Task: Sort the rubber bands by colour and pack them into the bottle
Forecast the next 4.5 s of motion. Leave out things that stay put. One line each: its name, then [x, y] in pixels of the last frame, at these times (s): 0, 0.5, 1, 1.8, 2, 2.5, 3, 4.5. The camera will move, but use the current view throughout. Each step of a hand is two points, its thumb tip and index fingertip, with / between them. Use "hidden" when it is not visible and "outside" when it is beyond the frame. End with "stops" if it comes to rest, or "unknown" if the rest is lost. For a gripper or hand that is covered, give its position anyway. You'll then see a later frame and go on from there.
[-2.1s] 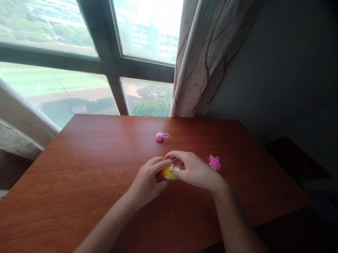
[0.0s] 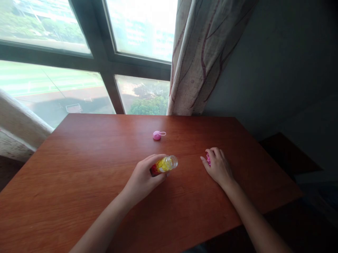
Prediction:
bunch of pink rubber bands: [209, 160] [208, 157] [228, 153] [221, 162] [218, 165] [225, 165] [230, 169] [190, 151]
right hand: [203, 157]/[205, 152] [204, 153]/[208, 159] [221, 147]/[221, 153] [216, 157]/[217, 163] [213, 160]/[216, 167] [215, 158]/[222, 169] [220, 161]/[227, 172] [192, 135]/[190, 148]

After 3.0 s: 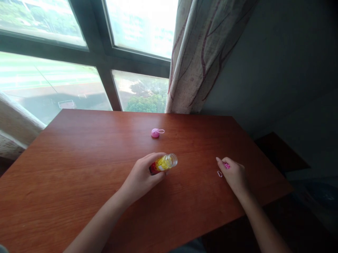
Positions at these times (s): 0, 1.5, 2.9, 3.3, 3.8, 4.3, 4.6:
clear plastic bottle: [163, 164] [159, 161] [152, 155] [159, 161] [162, 163] stops
bunch of pink rubber bands: [227, 166] [189, 149] [186, 148] stops
left hand: [165, 170]/[168, 159] [161, 167]/[164, 156] [159, 160]/[157, 151] [163, 168]/[166, 157] [165, 169]/[168, 160] stops
right hand: [217, 159]/[223, 169] [190, 133]/[189, 146] [184, 138]/[184, 142] [184, 138]/[183, 142] [185, 137]/[185, 146] [186, 138]/[185, 143] [185, 137]/[185, 142]

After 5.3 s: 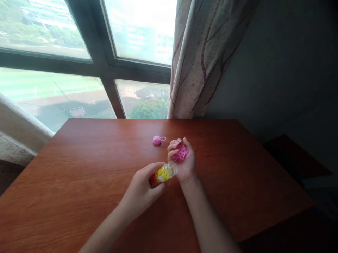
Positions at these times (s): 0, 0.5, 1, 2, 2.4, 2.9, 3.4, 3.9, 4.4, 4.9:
bunch of pink rubber bands: [181, 153] [181, 156] [181, 159] [177, 158] [176, 161] [175, 159] [175, 165] [176, 165] [177, 163] [174, 161]
left hand: [164, 182]/[169, 169] [164, 184]/[170, 172] [161, 183]/[166, 173] [165, 180]/[167, 176] [163, 185]/[166, 181] [165, 181]/[168, 178] [166, 185]/[165, 185] [167, 183]/[167, 181] [166, 185]/[167, 182] [166, 183]/[164, 183]
right hand: [183, 139]/[183, 143] [184, 139]/[182, 147] [185, 140]/[184, 150] [181, 143]/[176, 151] [181, 140]/[177, 156] [182, 141]/[174, 149] [180, 141]/[177, 147] [180, 142]/[179, 147] [180, 143]/[180, 146] [174, 146]/[174, 148]

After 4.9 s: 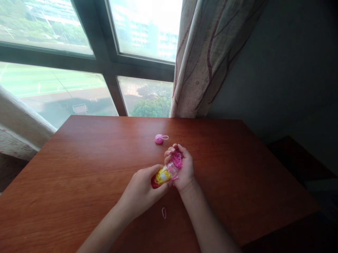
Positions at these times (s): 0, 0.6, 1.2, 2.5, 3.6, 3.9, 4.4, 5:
bunch of pink rubber bands: [176, 161] [174, 163] [190, 158] [179, 163] [175, 168] [178, 165] [174, 169] [179, 169]
left hand: [168, 183]/[165, 183] [164, 176]/[164, 170] [169, 185]/[171, 178] [170, 180]/[172, 176] [169, 179]/[167, 179] [170, 179]/[168, 177] [169, 180]/[167, 179] [166, 185]/[168, 183]
right hand: [176, 146]/[176, 147] [176, 148]/[174, 149] [193, 144]/[193, 143] [180, 156]/[185, 147] [176, 162]/[183, 157] [181, 151]/[182, 148] [173, 164]/[176, 144] [185, 144]/[181, 143]

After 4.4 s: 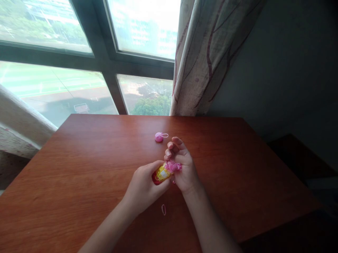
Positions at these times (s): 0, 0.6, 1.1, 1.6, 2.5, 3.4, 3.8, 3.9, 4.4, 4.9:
clear plastic bottle: [163, 173] [164, 175] [166, 174] [164, 173] [164, 174] [165, 167] [170, 179] [170, 179] [167, 177] [167, 179]
bunch of pink rubber bands: [173, 167] [178, 166] [176, 166] [174, 166] [175, 166] [180, 161] [182, 169] [181, 169] [178, 167] [178, 168]
left hand: [168, 177]/[167, 176] [166, 183]/[167, 180] [167, 181]/[169, 178] [167, 179]/[168, 179] [168, 180]/[168, 177] [171, 176]/[171, 170] [176, 187]/[173, 185] [174, 187]/[173, 186] [169, 184]/[168, 183] [171, 187]/[168, 189]
right hand: [173, 161]/[175, 141] [184, 142]/[181, 141] [181, 148]/[179, 142] [175, 161]/[178, 143] [186, 144]/[184, 145] [184, 145]/[184, 144] [195, 140]/[197, 140] [195, 140]/[196, 139] [185, 149]/[185, 141] [182, 147]/[180, 145]

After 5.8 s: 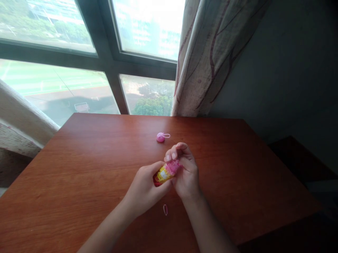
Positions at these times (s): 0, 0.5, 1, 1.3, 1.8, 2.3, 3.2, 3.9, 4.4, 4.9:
clear plastic bottle: [165, 173] [164, 175] [163, 171] [164, 172] [165, 173] [165, 173] [165, 175] [163, 171] [153, 160] [152, 160]
bunch of pink rubber bands: [173, 167] [171, 169] [171, 165] [173, 164] [174, 167] [171, 167] [170, 170] [170, 166] [155, 154] [156, 154]
left hand: [171, 179]/[170, 179] [167, 179]/[166, 178] [167, 176]/[166, 172] [167, 177]/[166, 174] [166, 180]/[165, 179] [165, 179]/[168, 172] [164, 181]/[167, 175] [168, 177]/[169, 174] [162, 166]/[159, 162] [161, 165]/[158, 161]
right hand: [176, 160]/[180, 150] [168, 166]/[169, 153] [176, 158]/[178, 151] [181, 151]/[178, 150] [185, 149]/[180, 146] [176, 155]/[172, 140] [172, 168]/[171, 144] [185, 147]/[183, 144] [179, 158]/[175, 159] [183, 157]/[173, 155]

